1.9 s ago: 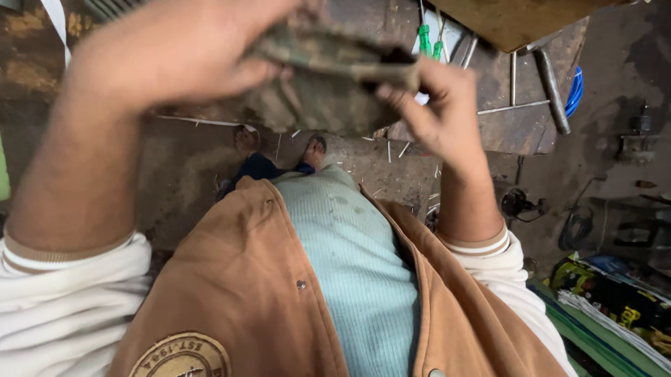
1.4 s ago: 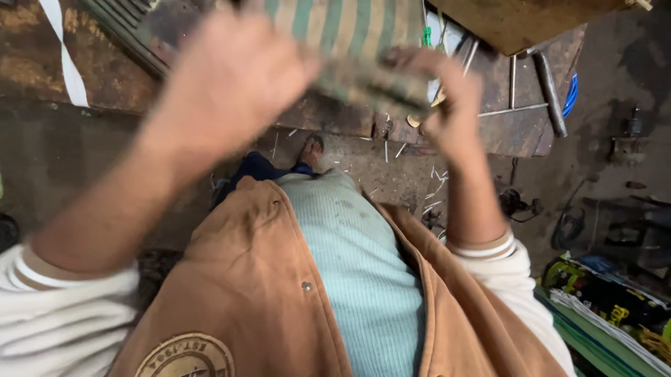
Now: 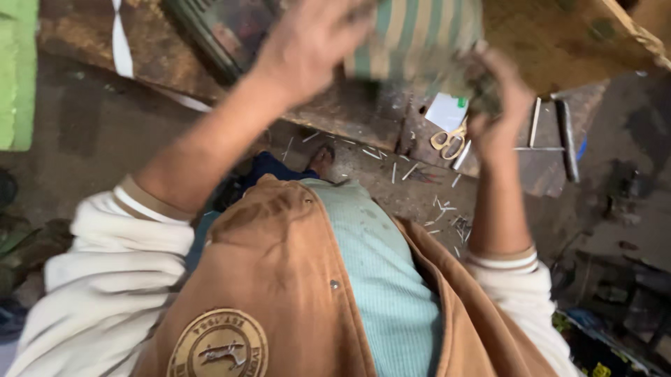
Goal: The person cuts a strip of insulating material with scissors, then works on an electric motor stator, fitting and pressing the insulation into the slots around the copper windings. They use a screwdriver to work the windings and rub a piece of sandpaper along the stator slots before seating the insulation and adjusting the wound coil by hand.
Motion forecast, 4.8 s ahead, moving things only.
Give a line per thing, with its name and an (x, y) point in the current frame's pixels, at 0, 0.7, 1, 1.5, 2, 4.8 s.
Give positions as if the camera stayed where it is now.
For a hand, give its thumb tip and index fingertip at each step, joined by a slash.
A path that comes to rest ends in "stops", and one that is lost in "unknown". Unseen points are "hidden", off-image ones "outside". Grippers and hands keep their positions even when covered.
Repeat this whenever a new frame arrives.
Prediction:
green striped cloth: (414, 42) (371, 83) (359, 79) (362, 69) (362, 69) hidden
motor stator with copper windings: (225, 29) (225, 29) (225, 29) (225, 29) outside outside
left hand: (341, 42)/(361, 21) (332, 64)/(343, 34) (342, 128)/(350, 88) unknown
right hand: (484, 103)/(479, 68) (410, 71)/(443, 40) (358, 128)/(372, 90) (338, 110)/(347, 73) (334, 112)/(355, 70) outside

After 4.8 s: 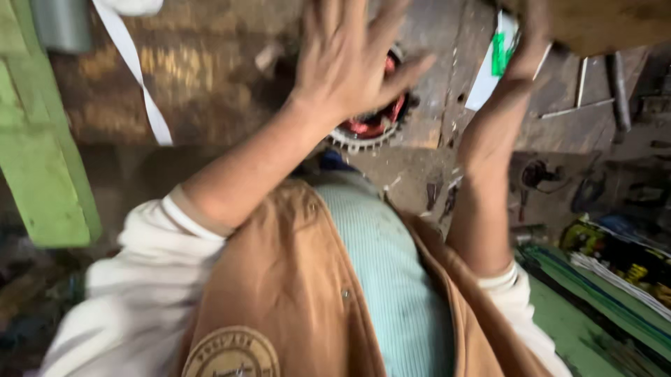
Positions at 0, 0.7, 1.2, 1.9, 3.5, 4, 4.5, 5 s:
motor stator with copper windings: (362, 105) (355, 94) (370, 127) (360, 97) (353, 89) stops
green insulation strip: hidden hidden hidden hidden outside outside outside (199, 55)
left hand: (429, 53)/outside (335, 107)/(340, 24) (357, 132)/(353, 71) (342, 126)/(351, 86) outside outside outside (184, 57)/(177, 25)
right hand: (535, 73)/outside (338, 138)/(399, 70) (355, 164)/(406, 120) (447, 89)/(471, 37) (411, 34)/(394, 30) (410, 32)/(397, 31) (406, 37)/(399, 34) (400, 37)/(396, 33)

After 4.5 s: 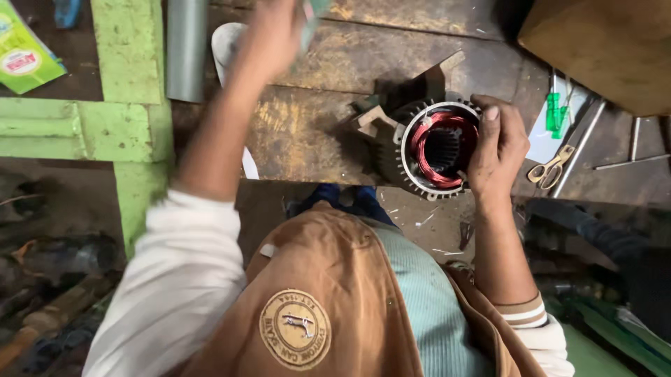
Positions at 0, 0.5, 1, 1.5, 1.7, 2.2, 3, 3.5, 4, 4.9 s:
green insulation strip: (312, 19) (286, 107) (358, 156) (525, 128) (503, 114) (516, 96) (516, 96) (523, 101) (545, 80) (605, 123)
long green-handled screwdriver: (562, 114) (562, 114) (562, 114) (562, 114) (562, 114) (562, 114) (563, 120) (576, 155) outside outside
left hand: (308, 26)/(295, 6) (284, 112)/(279, 86) (368, 173)/(358, 166) (433, 172)/(431, 156) (440, 177)/(433, 166) (407, 198)/(398, 191) (445, 204)/(436, 201) (521, 169)/(535, 133) (525, 112)/(539, 73) (462, 194)/(456, 108)
right hand: (492, 108)/(480, 102) (486, 107)/(477, 102) (405, 223)/(422, 184) (532, 171)/(542, 157) (529, 140)/(531, 124) (558, 127)/(564, 124) (560, 142)/(571, 128) (575, 182)/(598, 166) outside outside

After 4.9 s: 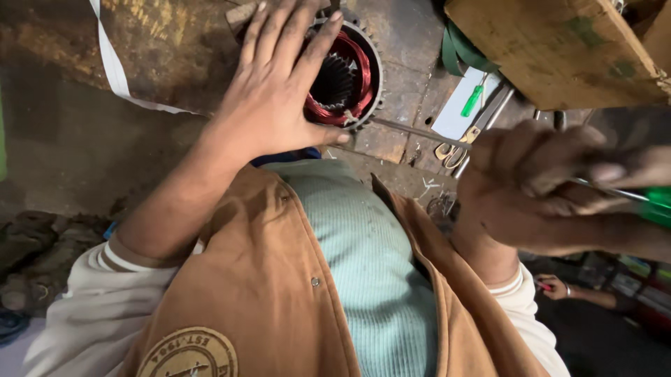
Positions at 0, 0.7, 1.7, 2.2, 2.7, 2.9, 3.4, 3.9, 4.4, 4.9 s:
motor stator with copper windings: (333, 75) (332, 80) (325, 81) (326, 80) (327, 68) (327, 70) (322, 59) (325, 67) (332, 74) (334, 80)
long green-handled screwdriver: (587, 183) (510, 236) (459, 25) (386, 56) (557, 82) (492, 200) (514, 153) (522, 180) (493, 249) (457, 267)
left hand: (342, 138)/(331, 16) (339, 132)/(333, 21) (330, 123)/(329, 27) (334, 121)/(331, 28) (323, 121)/(317, 81) (328, 119)/(311, 97) (320, 102)/(302, 85) (322, 112)/(310, 84) (327, 140)/(316, 98) (335, 147)/(319, 110)
right hand: (644, 248)/(570, 176) (541, 278)/(455, 222) outside/(381, 55) outside/(373, 9) (545, 60)/(464, 97) (516, 181)/(454, 180) (530, 131)/(461, 144) (535, 165)/(466, 161) (525, 229)/(458, 216) (499, 251)/(444, 238)

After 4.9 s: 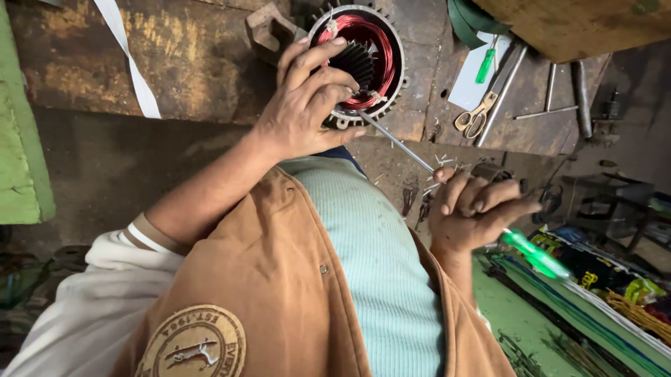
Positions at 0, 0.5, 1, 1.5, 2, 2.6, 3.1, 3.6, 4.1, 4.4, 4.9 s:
motor stator with copper windings: (352, 65) (350, 58) (349, 58) (350, 52) (358, 56) (360, 49) (364, 54) (362, 57) (355, 61) stops
long green-handled screwdriver: (501, 229) (514, 145) (536, 8) outside outside outside outside outside outside (464, 51) (470, 132)
left hand: (363, 131)/(344, 96) (345, 95)/(338, 76) (344, 93)/(335, 79) (351, 89)/(320, 56) (359, 53)/(326, 27) (352, 44)/(328, 21) (356, 56)/(338, 37) (345, 58)/(328, 55) (346, 56)/(305, 32) (357, 53)/(300, 20) (350, 59)/(308, 17)
right hand: (544, 206)/(485, 202) outside/(383, 2) outside/(446, 43) outside outside outside outside/(519, 4) outside outside/(456, 12) (399, 70)/(416, 62) (437, 108)/(433, 105)

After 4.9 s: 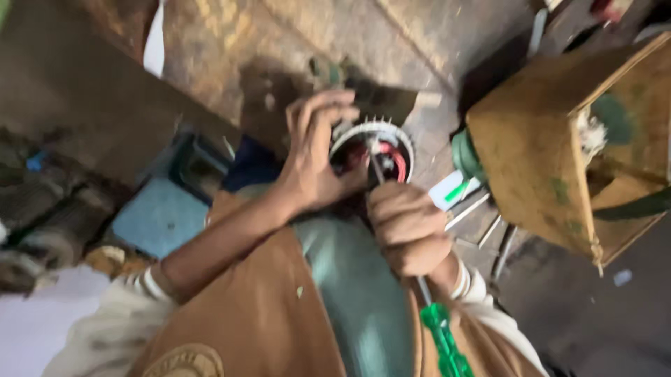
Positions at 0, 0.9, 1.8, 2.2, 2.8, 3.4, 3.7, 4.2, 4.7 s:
motor stator with copper windings: (371, 159) (364, 151) (353, 136) (353, 147) (350, 153) (349, 151) (349, 152) (355, 152) (347, 154)
long green-handled screwdriver: (426, 296) (517, 211) (386, 85) stops
left hand: (365, 154)/(352, 110) (346, 149)/(338, 127) (335, 138)/(341, 100) (317, 155)/(334, 137) (321, 178)/(339, 150) (311, 179)/(311, 149) (311, 160)/(306, 169) (331, 153)/(313, 180) (321, 161)/(306, 170)
right hand: (414, 271)/(409, 247) (536, 243)/(466, 198) (413, 120)/(418, 104) (377, 158)/(394, 136) (375, 173)/(391, 148) (378, 185)/(379, 162) (382, 178)/(374, 163) (378, 168)/(374, 166) (370, 180)/(376, 175)

